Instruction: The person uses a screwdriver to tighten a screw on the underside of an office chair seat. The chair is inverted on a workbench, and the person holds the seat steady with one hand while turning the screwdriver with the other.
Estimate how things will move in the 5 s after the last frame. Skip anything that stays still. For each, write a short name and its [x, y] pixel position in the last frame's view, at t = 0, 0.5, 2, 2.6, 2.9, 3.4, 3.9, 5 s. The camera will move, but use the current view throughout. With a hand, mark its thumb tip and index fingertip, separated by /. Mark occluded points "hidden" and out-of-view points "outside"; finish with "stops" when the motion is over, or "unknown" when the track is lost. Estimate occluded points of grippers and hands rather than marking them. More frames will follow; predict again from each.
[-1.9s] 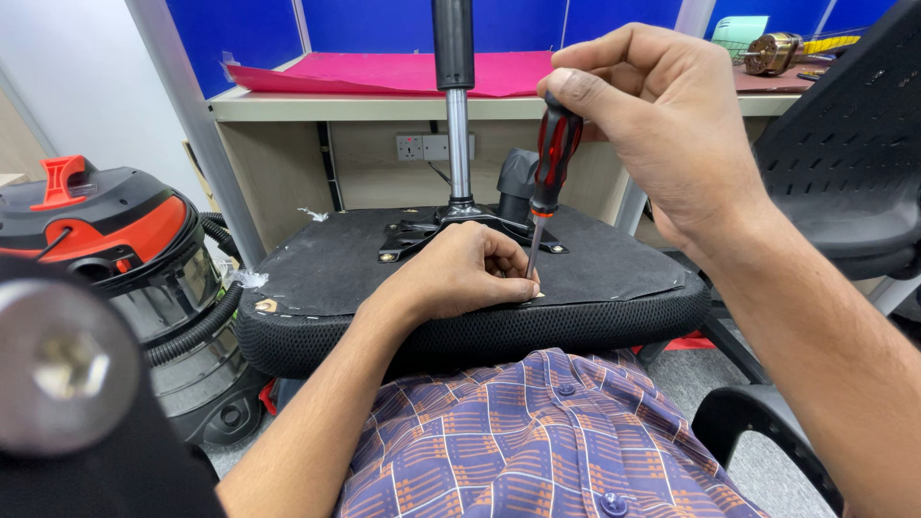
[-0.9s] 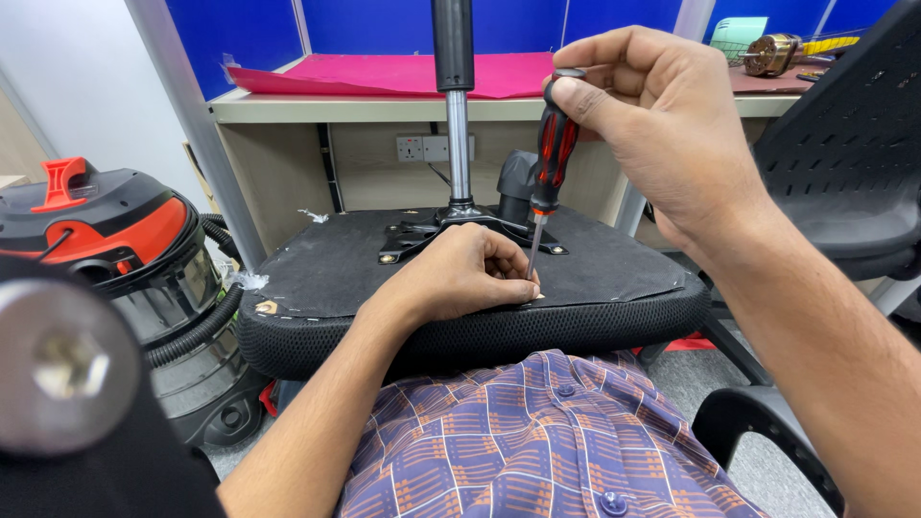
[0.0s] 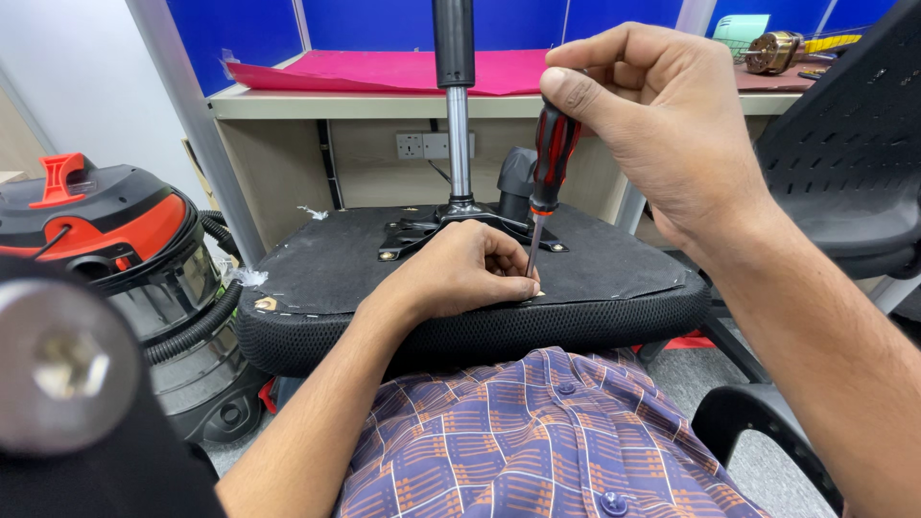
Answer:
red and black screwdriver: [548, 174] [548, 175] [547, 174] [539, 177] [540, 177] [544, 176] [541, 176] [526, 184]
right hand: [553, 82]/[549, 67] [552, 85]/[545, 70] [556, 78]/[541, 66] [541, 89]/[526, 69] [542, 89]/[527, 73] [553, 81]/[536, 74] [550, 80]/[533, 67] [524, 97]/[504, 78]

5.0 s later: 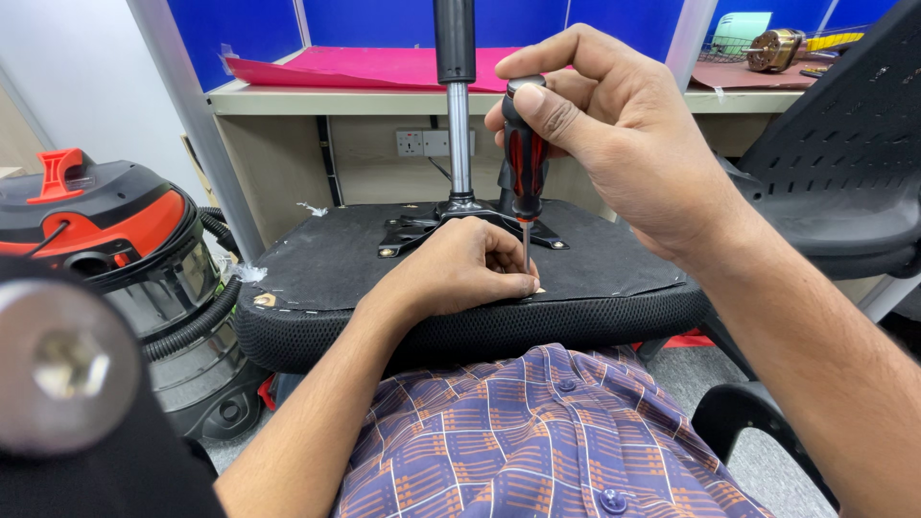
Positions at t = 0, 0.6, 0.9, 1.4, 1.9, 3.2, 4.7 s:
red and black screwdriver: [527, 180] [525, 179] [526, 179] [526, 179] [526, 179] [532, 178] [560, 173]
right hand: [525, 93]/[504, 73] [523, 92]/[502, 73] [523, 95]/[502, 75] [523, 95]/[503, 71] [521, 96]/[499, 71] [514, 100]/[519, 69] [539, 84]/[572, 64]

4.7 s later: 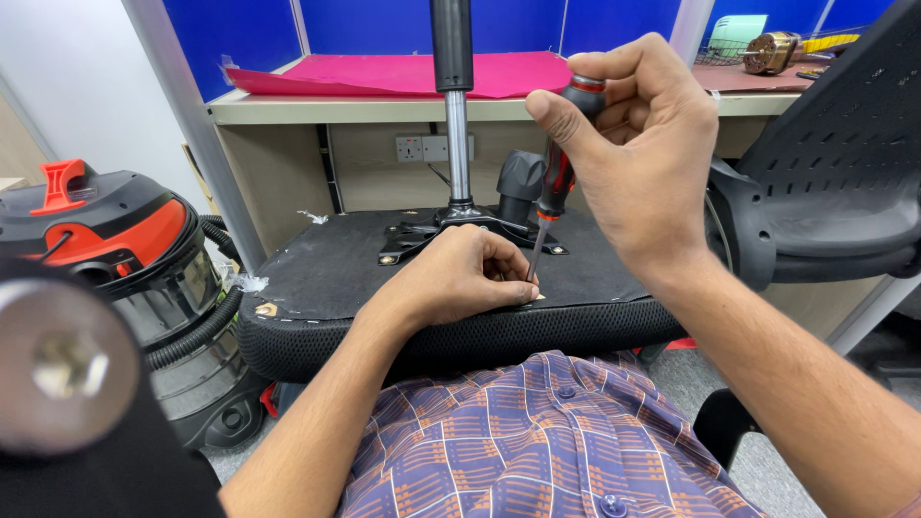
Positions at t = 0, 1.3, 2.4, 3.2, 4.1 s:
right hand: [535, 95]/[567, 74] [534, 101]/[562, 94] [566, 103]/[570, 85] [568, 99]/[572, 82] [567, 109]/[544, 74]

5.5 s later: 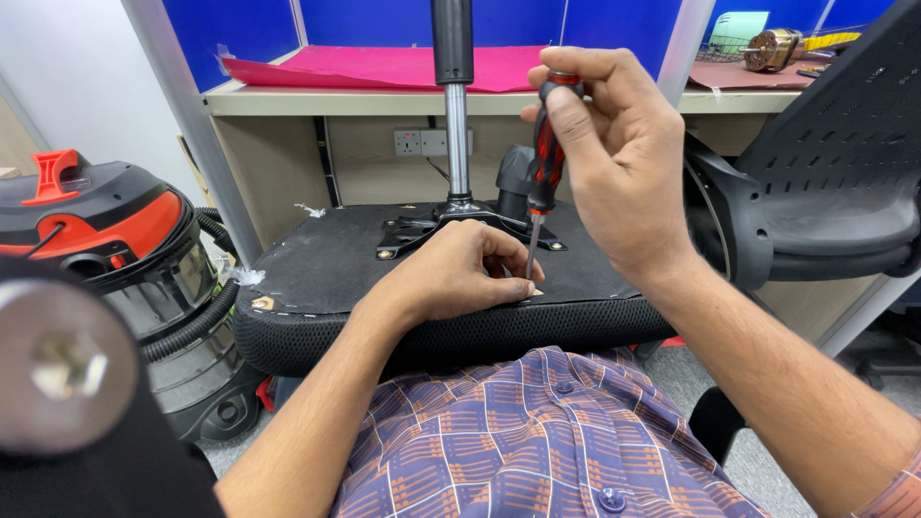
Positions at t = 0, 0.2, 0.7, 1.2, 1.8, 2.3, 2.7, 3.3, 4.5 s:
red and black screwdriver: [545, 174] [542, 174] [536, 179] [538, 181] [527, 184] [529, 179] [547, 177] [527, 182] [514, 186]
right hand: [561, 107]/[553, 77] [525, 114]/[544, 69] [513, 127]/[534, 82] [504, 126]/[532, 76] [491, 138]/[516, 91] [534, 127]/[531, 86] [533, 108]/[547, 74] [521, 128]/[517, 89] [496, 157]/[491, 90]

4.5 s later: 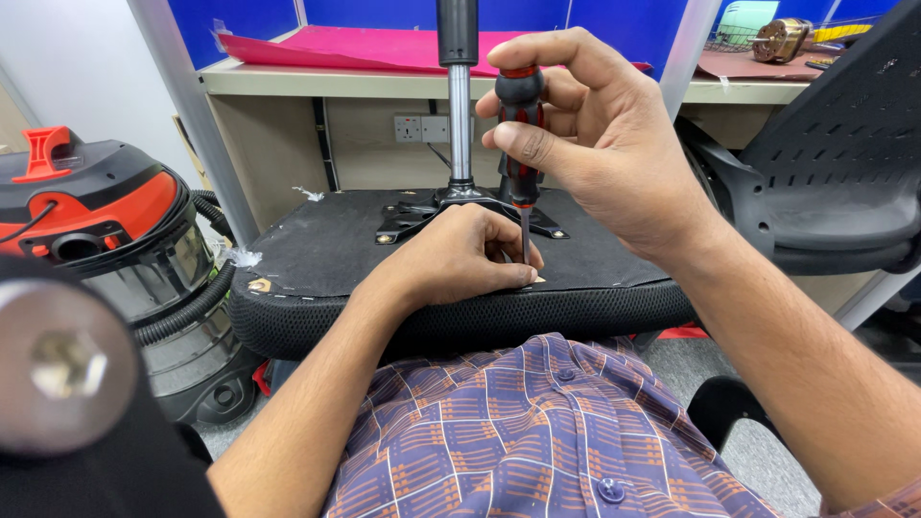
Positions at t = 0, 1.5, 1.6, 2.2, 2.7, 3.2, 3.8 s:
red and black screwdriver: [521, 168] [541, 160] [545, 161] [539, 161] [546, 158] [535, 162] [532, 163]
right hand: [504, 138]/[500, 66] [528, 103]/[553, 54] [516, 97]/[552, 51] [524, 105]/[540, 50] [544, 85]/[541, 41] [531, 97]/[525, 52] [524, 99]/[515, 53]

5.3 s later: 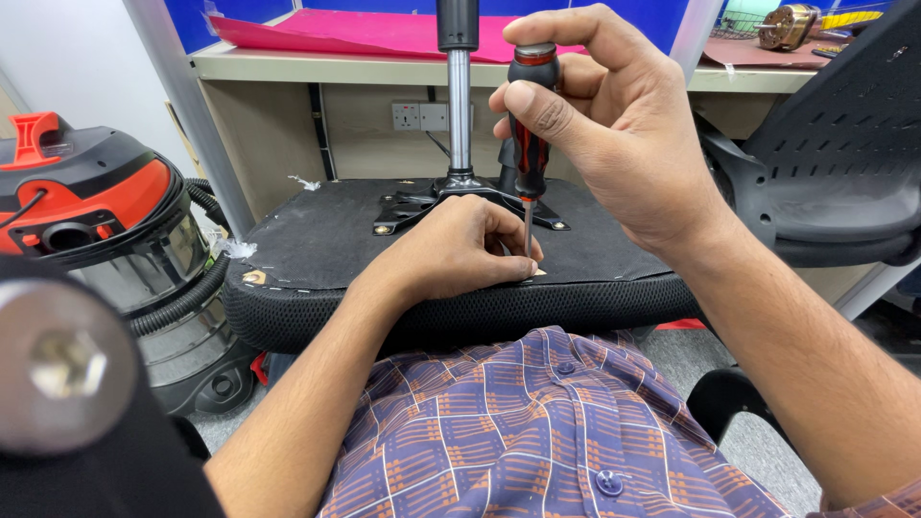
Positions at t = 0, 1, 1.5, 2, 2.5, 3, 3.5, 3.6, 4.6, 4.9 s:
red and black screwdriver: [530, 155] [526, 158] [526, 159] [528, 166] [554, 150] [558, 151] [544, 158] [547, 156] stops
right hand: [516, 101]/[519, 51] [511, 110]/[512, 43] [507, 108]/[509, 39] [494, 121]/[515, 51] [546, 72]/[563, 33] [557, 58]/[574, 28] [534, 62]/[547, 29] [540, 61]/[555, 35] [565, 60]/[549, 41] [545, 63]/[555, 29]

